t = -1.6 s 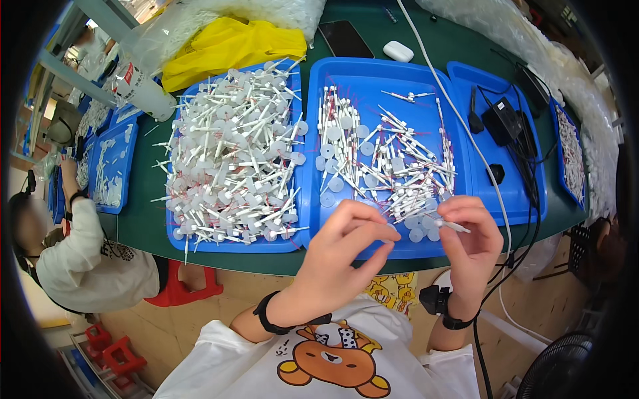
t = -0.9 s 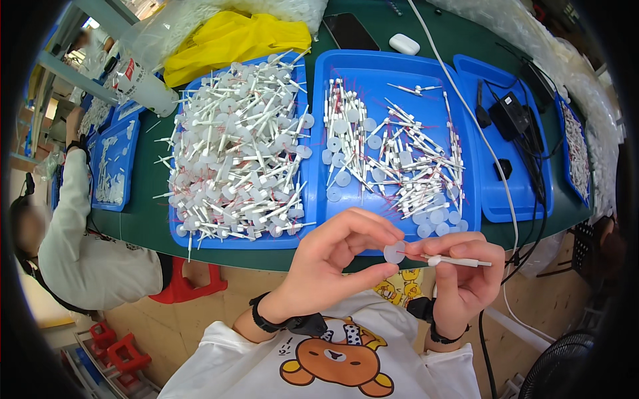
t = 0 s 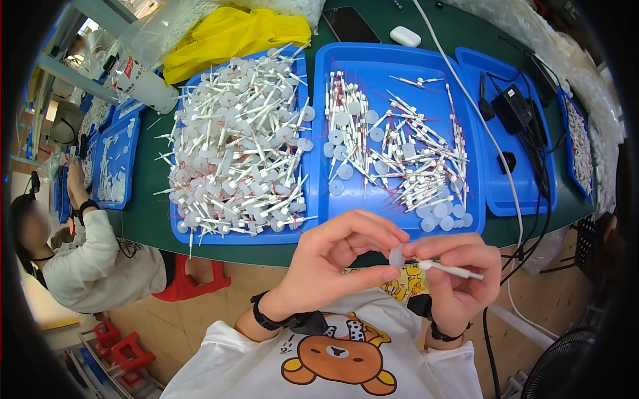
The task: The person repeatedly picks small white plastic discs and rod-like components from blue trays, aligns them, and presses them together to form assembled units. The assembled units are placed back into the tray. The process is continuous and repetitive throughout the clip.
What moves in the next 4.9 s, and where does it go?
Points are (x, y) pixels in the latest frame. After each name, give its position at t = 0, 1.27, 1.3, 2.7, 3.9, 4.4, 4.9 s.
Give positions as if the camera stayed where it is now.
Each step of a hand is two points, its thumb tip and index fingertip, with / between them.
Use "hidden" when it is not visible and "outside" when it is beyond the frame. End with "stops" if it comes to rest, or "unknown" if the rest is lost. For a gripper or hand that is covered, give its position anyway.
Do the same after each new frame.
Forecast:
translucent white plastic disc: (396, 257) (384, 296) (382, 297) hidden hidden hidden hidden
translucent white plastic disc: hidden hidden hidden hidden hidden (425, 222) (417, 251)
white rod with red wire: hidden hidden hidden hidden hidden (481, 227) (479, 257)
left hand: (389, 281)/(391, 243) (376, 309)/(381, 286) (374, 307)/(380, 284) (193, 194)/(187, 179) (410, 218)/(422, 201) (419, 237)/(424, 215) (415, 268)/(423, 237)
right hand: (414, 270)/(442, 256) (391, 292)/(382, 292) (389, 292)/(381, 293) (378, 280)/(377, 282) (462, 208)/(461, 196) (464, 231)/(477, 217) (455, 259)/(472, 246)

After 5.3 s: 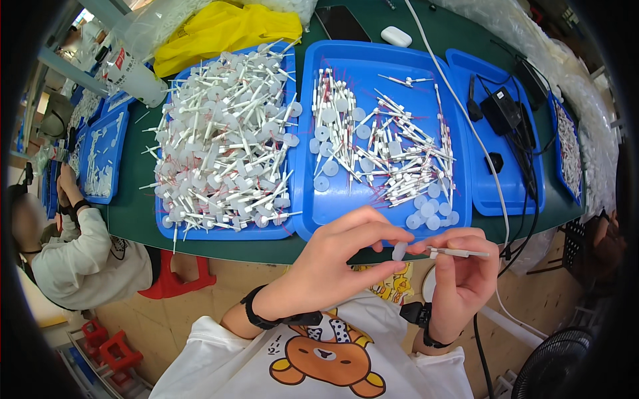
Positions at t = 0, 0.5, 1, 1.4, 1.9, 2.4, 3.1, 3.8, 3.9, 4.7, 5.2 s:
translucent white plastic disc: (399, 250) (401, 253) (392, 252) (390, 264) (384, 272) (313, 254) hidden hidden hidden hidden hidden
white rod with red wire: (457, 252) (462, 250) (429, 266) (408, 270) (402, 271) (343, 256) hidden hidden hidden hidden hidden
left hand: (395, 268)/(408, 236) (394, 275)/(408, 241) (391, 275)/(400, 233) (384, 285)/(392, 251) (379, 288)/(383, 263) (315, 267)/(305, 238) (172, 141)/(174, 126) (375, 226)/(378, 213) (384, 221)/(388, 210) (409, 220)/(403, 216) (406, 235)/(399, 215)
right hand: (434, 255)/(449, 242) (441, 252)/(455, 240) (408, 263)/(423, 254) (406, 274)/(413, 261) (396, 278)/(394, 273) (362, 277)/(361, 255) (357, 272)/(351, 267) (434, 223)/(436, 215) (437, 217)/(439, 207) (416, 200)/(415, 189) (432, 200)/(439, 184)

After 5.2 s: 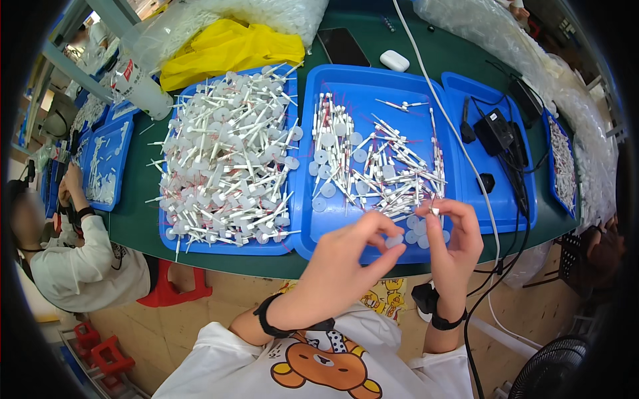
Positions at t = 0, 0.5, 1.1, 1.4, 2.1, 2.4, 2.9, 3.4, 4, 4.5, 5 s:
translucent white plastic disc: (394, 240) (360, 243) (356, 251) (358, 256) (368, 260) (368, 263) (365, 271) (320, 269) hidden hidden hidden
white rod with red wire: (435, 210) (409, 265) hidden hidden hidden (385, 264) (376, 269) (347, 270) hidden hidden hidden
left hand: (398, 253)/(392, 235) (362, 262)/(361, 228) (359, 261)/(360, 239) (358, 264)/(366, 244) (364, 272)/(376, 248) (365, 274)/(378, 252) (363, 278)/(373, 260) (322, 278)/(322, 254) (170, 143)/(167, 126) (190, 196)/(186, 173) (384, 251)/(384, 239)
right hand: (424, 220)/(431, 205) (407, 274)/(397, 247) (394, 289)/(377, 259) (395, 286)/(379, 259) (393, 276)/(381, 256) (385, 272)/(390, 254) (379, 275)/(368, 275) (368, 273)/(362, 259) (369, 278)/(361, 275) (371, 282)/(363, 276) (431, 234)/(431, 225)

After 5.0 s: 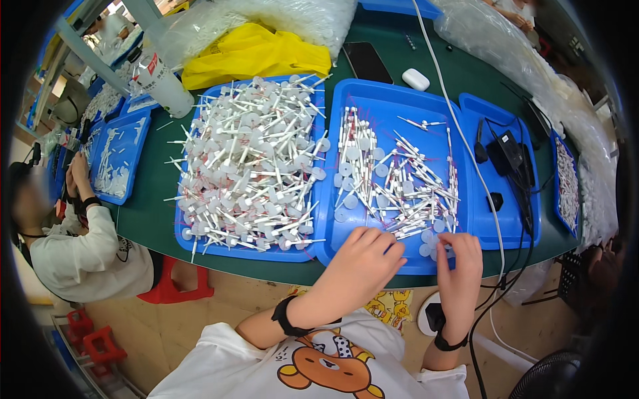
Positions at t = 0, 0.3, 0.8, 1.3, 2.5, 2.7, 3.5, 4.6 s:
translucent white plastic disc: hidden hidden hidden (402, 238) (407, 277) (408, 275) (402, 303) (322, 244)
white rod with red wire: hidden hidden hidden hidden (474, 284) (464, 292) (433, 312) (331, 249)
left hand: (398, 262)/(399, 251) (422, 255)/(420, 247) (418, 251)/(421, 237) (403, 243)/(407, 231) (395, 286)/(409, 261) (398, 287)/(410, 259) (392, 316)/(402, 297) (300, 271)/(292, 246)
right hand: (441, 247)/(443, 239) (440, 236)/(437, 221) (437, 231)/(440, 222) (441, 226)/(440, 215) (430, 286)/(453, 268) (420, 288)/(441, 273) (403, 313)/(413, 299) (339, 257)/(339, 245)

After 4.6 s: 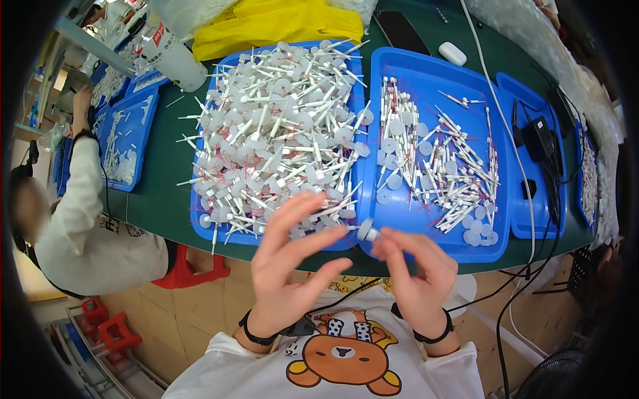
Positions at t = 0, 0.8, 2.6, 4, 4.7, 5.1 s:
translucent white plastic disc: hidden hidden hidden (440, 242) (439, 245) (441, 256)
white rod with red wire: hidden hidden (522, 244) (503, 269) (499, 272) (477, 271)
left hand: (342, 261)/(336, 235) (325, 244)/(335, 237) (464, 245)/(465, 229) (435, 268)/(439, 225) (432, 252)/(439, 231) (436, 282)/(443, 242)
right hand: (384, 244)/(385, 231) (425, 217)/(429, 188) (507, 239)/(516, 227) (458, 273)/(485, 247) (459, 272)/(475, 253) (442, 279)/(462, 253)

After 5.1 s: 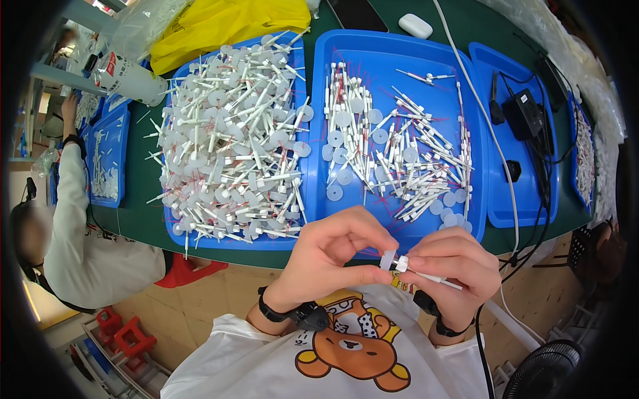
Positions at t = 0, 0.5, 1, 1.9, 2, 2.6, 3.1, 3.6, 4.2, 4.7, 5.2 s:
translucent white plastic disc: (387, 259) (382, 285) (361, 299) hidden hidden hidden hidden hidden hidden hidden hidden
white rod with red wire: (428, 276) (424, 282) (399, 291) hidden hidden hidden hidden hidden hidden hidden hidden
translucent white plastic disc: hidden hidden hidden hidden hidden hidden hidden hidden (417, 238) (406, 246) (403, 243)
white rod with red wire: hidden hidden hidden hidden hidden hidden hidden (487, 219) (460, 251) (451, 255) (448, 261)
left hand: (383, 285)/(387, 246) (381, 300)/(380, 271) (358, 312)/(356, 290) (223, 231)/(225, 210) (235, 224)/(238, 205) (304, 249)/(313, 230) (408, 239)/(417, 228) (444, 225)/(450, 209) (418, 251)/(420, 223) (401, 260)/(412, 237) (397, 263)/(413, 231)
right hand: (392, 281)/(408, 259) (387, 285)/(399, 274) (359, 303)/(371, 285) (444, 222)/(444, 210) (460, 218)/(459, 208) (445, 217)/(445, 201) (439, 212)/(440, 199) (485, 223)/(490, 216) (463, 256)/(471, 250) (454, 261)/(461, 252) (444, 275)/(452, 264)

